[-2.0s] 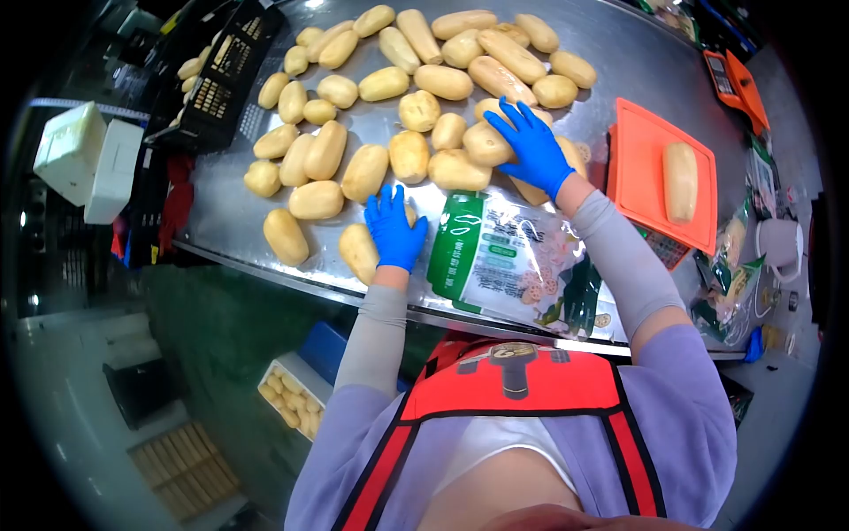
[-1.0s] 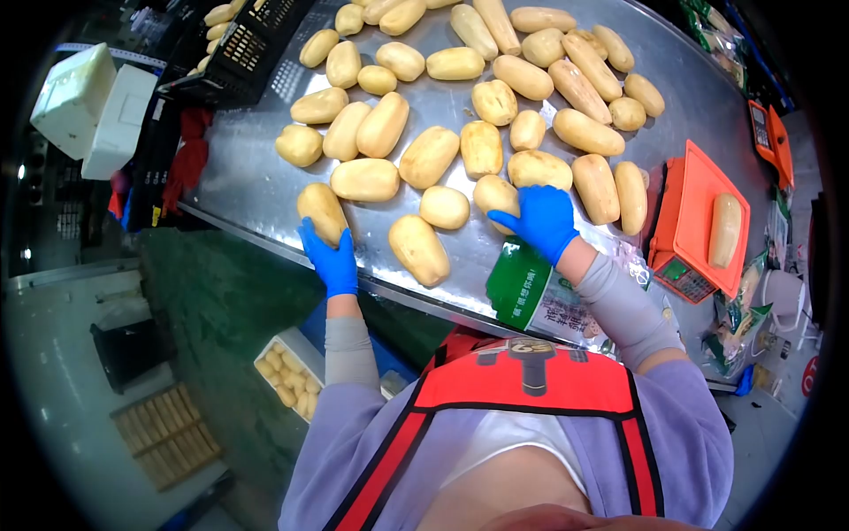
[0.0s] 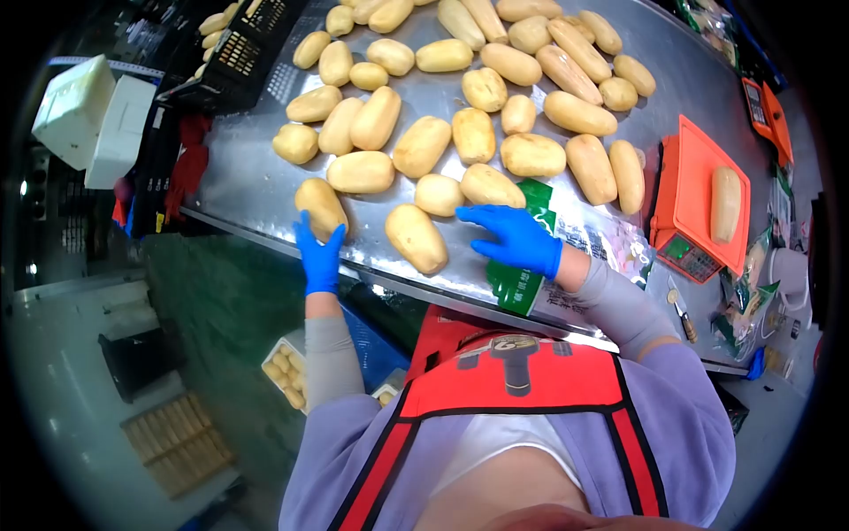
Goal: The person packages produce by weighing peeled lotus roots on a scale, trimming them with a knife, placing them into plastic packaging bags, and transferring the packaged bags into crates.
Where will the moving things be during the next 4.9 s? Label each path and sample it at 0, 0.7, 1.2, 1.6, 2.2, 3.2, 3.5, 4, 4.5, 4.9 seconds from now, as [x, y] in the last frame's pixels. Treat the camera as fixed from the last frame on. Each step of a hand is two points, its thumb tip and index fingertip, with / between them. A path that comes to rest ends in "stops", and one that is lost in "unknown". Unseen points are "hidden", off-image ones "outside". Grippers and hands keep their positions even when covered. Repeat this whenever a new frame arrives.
pale oval peeled lotus root: [391, 56] [388, 55] [288, 71] [283, 88] [196, 44] hidden hidden hidden hidden hidden
grooved peeled lotus root: [312, 49] [312, 49] [312, 49] [312, 49] [312, 49] [324, 50] [327, 51] [328, 72] stops
short peeled lotus root: [340, 20] [340, 20] [340, 20] [340, 20] [340, 20] [340, 20] [340, 20] [340, 20] [326, 41] [294, 56]
small rounded peeled lotus root: outside outside outside outside outside hidden hidden hidden hidden [322, 35]
tapered peeled lotus root: [391, 13] [391, 13] [391, 13] [391, 13] [391, 13] [391, 13] [401, 37] [418, 54] stops
left hand: [342, 230]/[302, 213] [265, 225]/[260, 206] [270, 124]/[263, 97] [287, 98]/[286, 80] [182, 57]/[194, 47] unknown
right hand: [476, 244]/[462, 212] [401, 71]/[394, 34] [287, 99]/[308, 47] [279, 117]/[290, 62] [300, 121]/[314, 81] unknown

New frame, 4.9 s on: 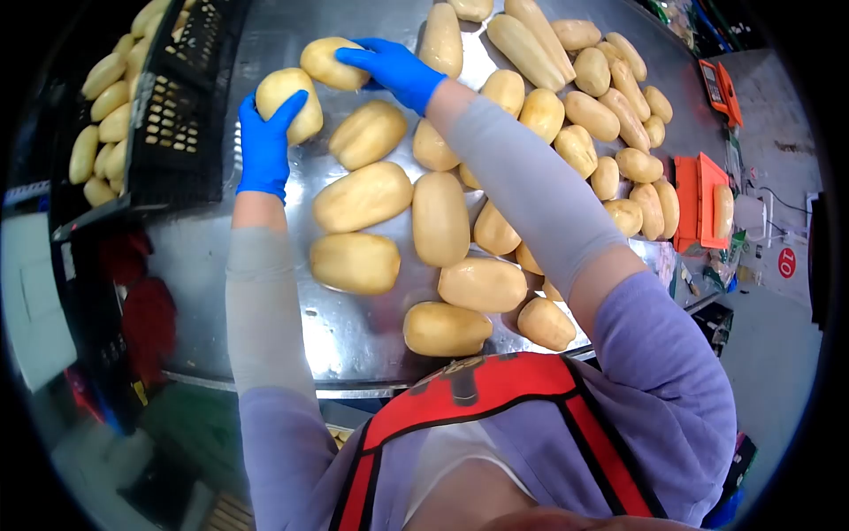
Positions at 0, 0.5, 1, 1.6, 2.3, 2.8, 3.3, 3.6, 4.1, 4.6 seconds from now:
long peeled lotus root: [723, 211] [723, 211] [723, 211] [723, 211] [723, 211] [723, 211] [723, 212] [724, 219] [692, 298] [692, 296]
short peeled lotus root: [289, 105] [447, 290] [637, 303] [594, 292] [709, 301] [704, 299] [712, 293] stops
small rounded peeled lotus root: [334, 62] [496, 207] [712, 276] [728, 216] [737, 223] stops
green and clear printed plastic bag: [655, 263] [655, 263] [655, 263] [655, 263] [655, 263] [655, 263] [652, 294] [660, 298] [667, 301] [676, 304]
left hand: [300, 95]/[274, 83] [470, 253]/[444, 208] [600, 296]/[623, 263] [585, 289]/[559, 257] [697, 294]/[687, 272] [670, 306]/[664, 300] [674, 306]/[668, 302] [677, 311]/[675, 306] [683, 305]/[684, 301] [697, 301]/[694, 298]
right hand: [343, 54]/[338, 54] [546, 169]/[468, 182] [713, 284]/[704, 253] [730, 217]/[733, 214] [705, 301]/[697, 277] [695, 290]/[700, 269] [715, 237]/[734, 217] [735, 240]/[734, 220] [704, 297]/[693, 284] [703, 291]/[688, 288]

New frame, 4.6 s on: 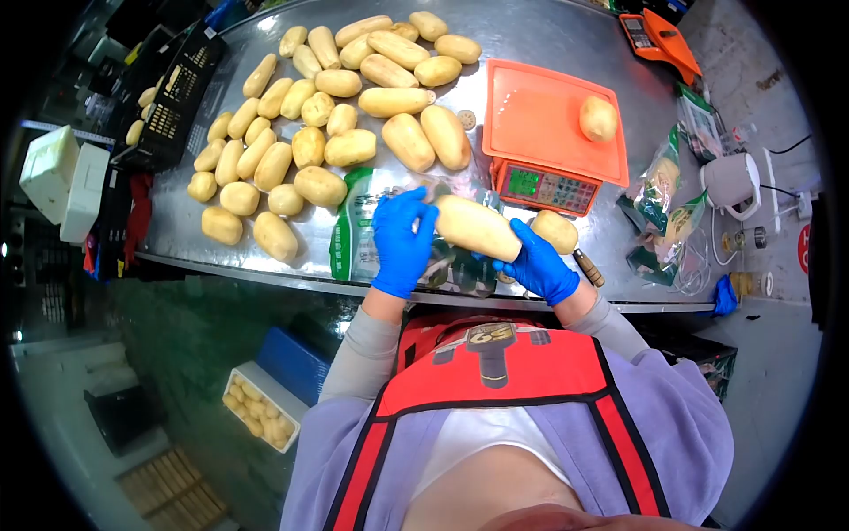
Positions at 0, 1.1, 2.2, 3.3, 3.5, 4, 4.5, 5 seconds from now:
long peeled lotus root: [476, 227] [414, 219] [409, 195] [395, 198] stops
small rounded peeled lotus root: [598, 118] [598, 118] [598, 118] [530, 176] [518, 184] [523, 220] [405, 232] [379, 240]
green and clear printed plastic bag: [418, 228] [405, 209] [420, 221] [421, 223] [421, 221] [417, 223] [411, 221] [406, 221]
left hand: [437, 213]/[431, 209] [499, 235]/[501, 218] [423, 237]/[427, 240] [400, 241]/[409, 247] [419, 257]/[418, 263] [362, 226]/[340, 206] [417, 262]/[425, 267] [421, 269]/[429, 274]
right hand: [511, 224]/[486, 224] [472, 236]/[461, 215] [451, 226]/[445, 223] [557, 174]/[534, 166] [539, 189]/[523, 166] [540, 222]/[528, 214] [435, 252]/[433, 244] [401, 250]/[398, 237]

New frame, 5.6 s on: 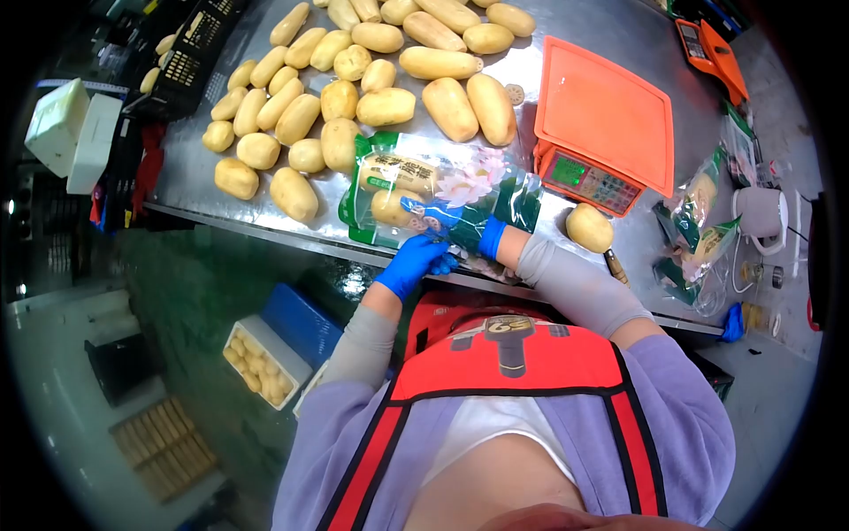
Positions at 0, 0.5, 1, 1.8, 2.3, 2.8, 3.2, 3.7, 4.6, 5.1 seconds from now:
short peeled lotus root: [589, 227] [589, 227] [589, 227] [589, 227] [589, 227] [589, 227] [589, 227] [589, 227] [577, 224] [619, 97]
small rounded peeled lotus root: [397, 207] [393, 208] [401, 189] hidden hidden hidden hidden hidden hidden hidden
green and clear printed plastic bag: [443, 195] [439, 192] [449, 194] [661, 382] [565, 514] outside [564, 523] hidden hidden hidden
left hand: [446, 241]/[453, 250] [445, 247]/[454, 249] [443, 228]/[450, 236] [668, 353]/[663, 363] [607, 173]/[608, 174] [622, 179]/[622, 177] [632, 189]/[634, 189] [579, 144]/[580, 136] [293, 224]/[295, 218] [296, 210]/[292, 206]
right hand: [427, 230]/[420, 217] [421, 228]/[415, 216] [454, 216]/[450, 202] [654, 401]/[665, 394] [564, 529]/[556, 528] outside [563, 530]/[556, 528] [609, 483]/[609, 490] [573, 242]/[587, 199] [602, 98]/[637, 89]

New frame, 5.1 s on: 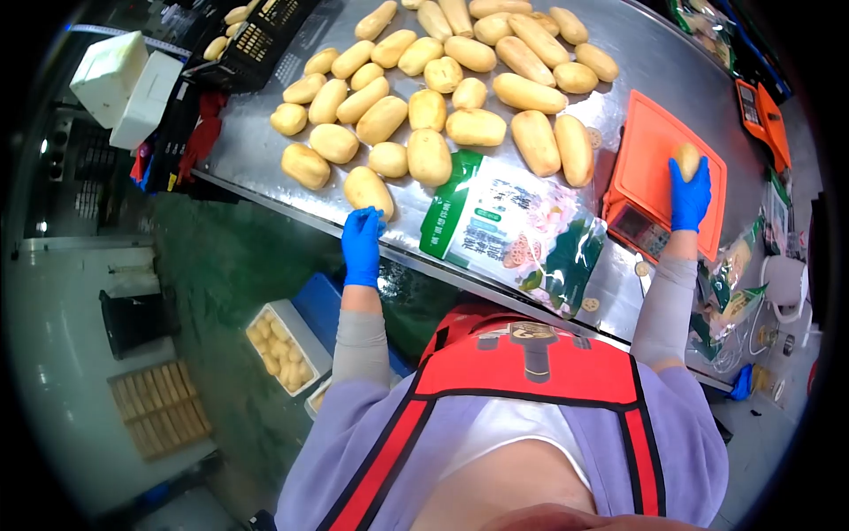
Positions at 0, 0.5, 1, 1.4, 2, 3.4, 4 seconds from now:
large thick peeled lotus root: [367, 194] [370, 197] [366, 183] [555, 190] [672, 216] [722, 200] [640, 225]
left hand: [374, 213]/[369, 208] [376, 185]/[341, 183] [354, 182]/[368, 172] [535, 165]/[580, 171] [623, 222]/[622, 185] [545, 248]/[535, 249] [550, 252]/[545, 247]
right hand: [672, 160]/[702, 156] [602, 202]/[612, 180] [541, 250]/[540, 235] [611, 235]/[600, 216] [684, 245]/[686, 222] [724, 212]/[730, 203] [682, 253]/[652, 225]

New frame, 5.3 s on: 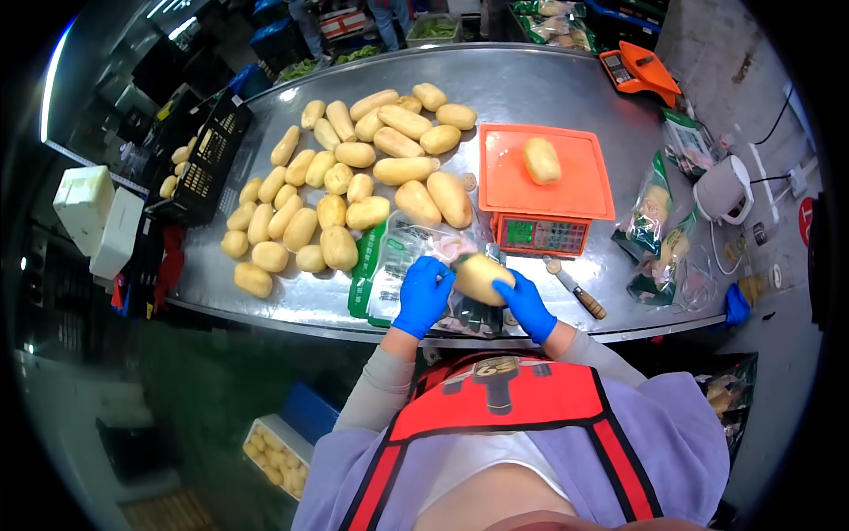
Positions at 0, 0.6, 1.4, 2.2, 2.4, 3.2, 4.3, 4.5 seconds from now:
short peeled lotus root: [541, 159] [541, 159] [541, 159] [541, 159] [541, 159] [543, 157] [413, 282] [406, 283]
large thick peeled lotus root: [484, 279] [477, 279] [430, 268] [425, 257] [427, 250] [419, 250] stops
green and clear printed plastic bag: [424, 269] [412, 251] [419, 255] [436, 271] [433, 270] [437, 275] [423, 270] [419, 273]
left hand: [452, 278]/[448, 276] [476, 272]/[473, 264] [404, 281]/[400, 283] [417, 289]/[420, 295] [407, 277]/[412, 281] [401, 274]/[403, 271] [419, 305]/[426, 310] [416, 308]/[425, 312]
right hand: [493, 288]/[494, 270] [474, 281]/[472, 258] [459, 260]/[442, 255] [450, 270]/[440, 258] [444, 277]/[435, 264] [554, 160]/[552, 153] [441, 298]/[435, 295] [434, 292]/[428, 288]

